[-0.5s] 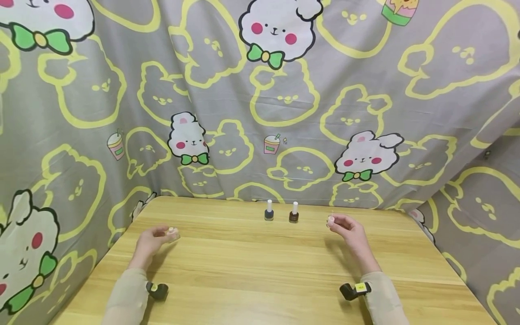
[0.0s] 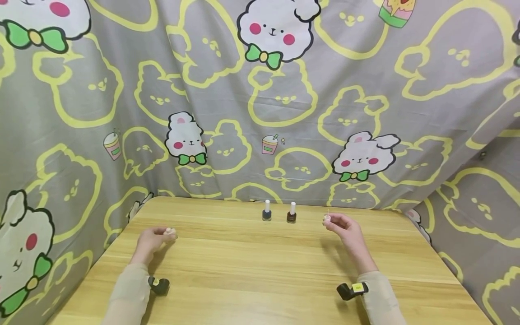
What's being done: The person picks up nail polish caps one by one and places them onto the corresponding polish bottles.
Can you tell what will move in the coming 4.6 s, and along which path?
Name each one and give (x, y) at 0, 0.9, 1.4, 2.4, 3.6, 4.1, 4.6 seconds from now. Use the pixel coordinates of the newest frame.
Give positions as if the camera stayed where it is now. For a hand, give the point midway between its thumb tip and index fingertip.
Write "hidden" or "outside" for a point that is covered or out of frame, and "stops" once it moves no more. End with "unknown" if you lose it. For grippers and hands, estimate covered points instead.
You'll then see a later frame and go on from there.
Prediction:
pale beige nail polish bottle: (170, 234) (184, 224) (199, 217) (235, 217) (267, 225) (277, 226) (284, 233)
white nail polish cap with brush: (327, 219) (327, 218) (326, 218) (324, 218) (319, 218) (318, 219) (312, 220)
left hand: (169, 235) (184, 223) (200, 217) (237, 217) (271, 228) (281, 227) (288, 236)
right hand: (327, 220) (326, 220) (326, 219) (324, 220) (317, 219) (316, 219) (310, 222)

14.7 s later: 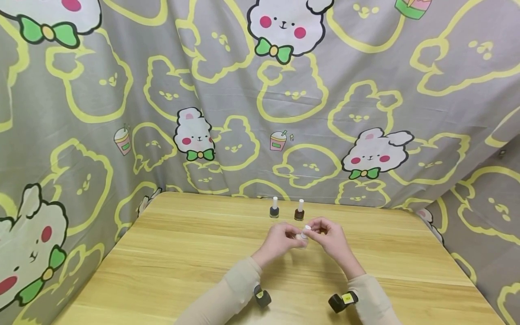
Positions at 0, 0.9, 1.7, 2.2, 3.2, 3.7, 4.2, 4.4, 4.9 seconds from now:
right hand: (307, 231) (306, 226) (308, 231) (310, 222) (308, 227) (311, 221) (307, 227) stops

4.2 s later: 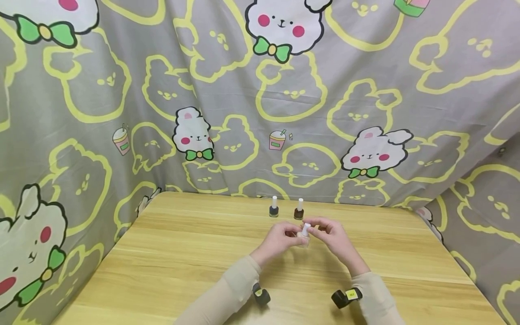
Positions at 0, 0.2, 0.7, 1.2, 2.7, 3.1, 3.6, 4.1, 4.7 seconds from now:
pale beige nail polish bottle: (302, 237) (303, 237) (303, 238) (302, 237) (288, 221) (276, 214) (263, 209) (254, 210) (251, 212)
white nail polish cap with brush: (306, 228) (307, 229) (308, 230) (307, 229) (290, 213) (278, 205) (264, 201) (254, 202) (252, 204)
left hand: (308, 239) (308, 240) (308, 241) (307, 241) (291, 222) (280, 213) (266, 208) (257, 208) (253, 209)
right hand: (307, 226) (307, 227) (307, 229) (307, 229) (318, 218) (331, 212) (345, 209) (354, 209) (356, 211)

